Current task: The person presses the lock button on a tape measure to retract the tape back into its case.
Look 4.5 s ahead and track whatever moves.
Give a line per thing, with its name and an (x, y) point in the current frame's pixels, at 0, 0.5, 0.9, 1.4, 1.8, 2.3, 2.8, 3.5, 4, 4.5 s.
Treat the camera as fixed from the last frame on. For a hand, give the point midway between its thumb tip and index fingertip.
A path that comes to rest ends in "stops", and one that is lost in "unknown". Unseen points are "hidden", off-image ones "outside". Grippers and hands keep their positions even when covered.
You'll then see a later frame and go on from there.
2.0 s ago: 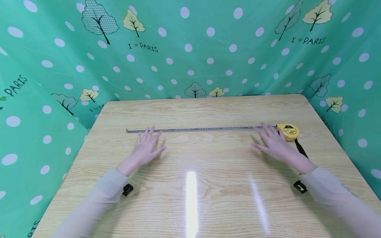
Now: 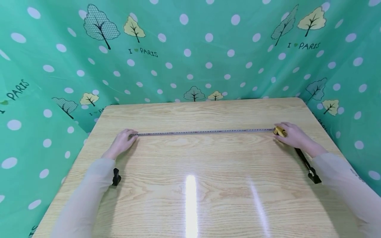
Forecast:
left hand: (134, 134) (131, 135) (131, 135) (130, 135) (126, 134) (122, 134) (117, 134) (113, 133) stops
right hand: (274, 130) (277, 133) (277, 134) (278, 135) (281, 134) (283, 133) (283, 134) (282, 139) (282, 140) (279, 137)

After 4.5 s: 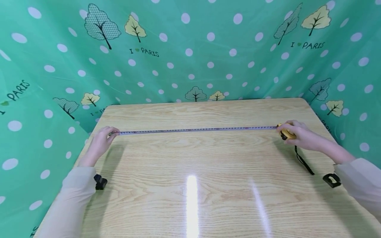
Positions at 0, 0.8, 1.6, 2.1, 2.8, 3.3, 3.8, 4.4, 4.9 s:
yellow tape measure: (288, 133) (282, 134) (276, 133) (273, 134) (269, 133) (269, 133) (267, 132) (265, 131) (263, 131)
left hand: (114, 134) (118, 134) (121, 133) (123, 133) (126, 133) (128, 133) (130, 132) (133, 132) (136, 132)
right hand: (281, 139) (277, 135) (271, 136) (268, 135) (265, 134) (263, 133) (262, 133) (259, 132) (257, 133)

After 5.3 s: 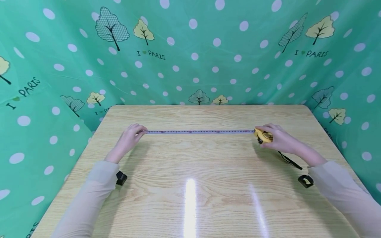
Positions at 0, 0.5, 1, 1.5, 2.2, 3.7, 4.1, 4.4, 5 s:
yellow tape measure: (264, 136) (262, 136) (260, 135) (258, 135) (255, 134) (250, 134) (248, 134) (247, 134) (245, 134)
left hand: (143, 132) (146, 132) (149, 131) (153, 131) (156, 131) (165, 131) (167, 131) (169, 131) (173, 131)
right hand: (258, 137) (256, 136) (254, 135) (251, 135) (249, 134) (243, 134) (242, 134) stops

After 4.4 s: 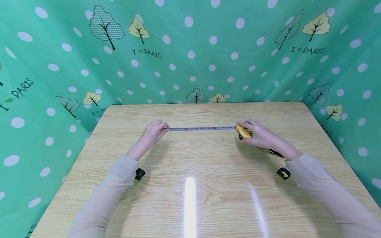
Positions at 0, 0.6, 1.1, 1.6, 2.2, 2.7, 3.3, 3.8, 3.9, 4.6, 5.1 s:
yellow tape measure: (244, 132) (242, 132) (241, 132) (239, 132) (237, 132) (234, 132) (232, 132) (230, 132) (230, 132) (227, 132) (224, 132)
left hand: (166, 130) (170, 130) (173, 130) (176, 130) (179, 130) (180, 130) (183, 129) (186, 129) (186, 129) (188, 129) (189, 130)
right hand: (238, 133) (237, 132) (235, 133) (233, 133) (231, 133) (229, 132) (226, 133) (224, 133) (224, 133) (222, 133) (218, 133)

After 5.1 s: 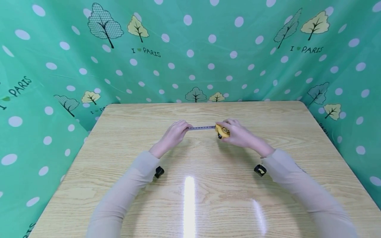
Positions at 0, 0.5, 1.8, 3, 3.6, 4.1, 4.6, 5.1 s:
yellow tape measure: (223, 131) (220, 132) (215, 133) (212, 134) (212, 134) (220, 135) (226, 134) (232, 134)
left hand: (188, 129) (190, 129) (195, 131) (197, 132) (195, 129) (184, 130) (176, 130) (169, 131)
right hand: (217, 132) (214, 133) (209, 134) (206, 134) (207, 135) (214, 136) (221, 135) (227, 135)

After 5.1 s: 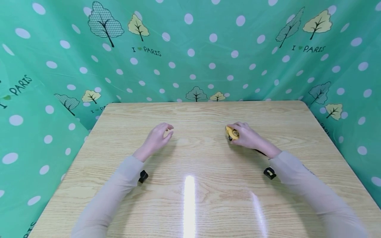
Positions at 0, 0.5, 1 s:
left hand: (170, 131) (163, 132) (159, 133)

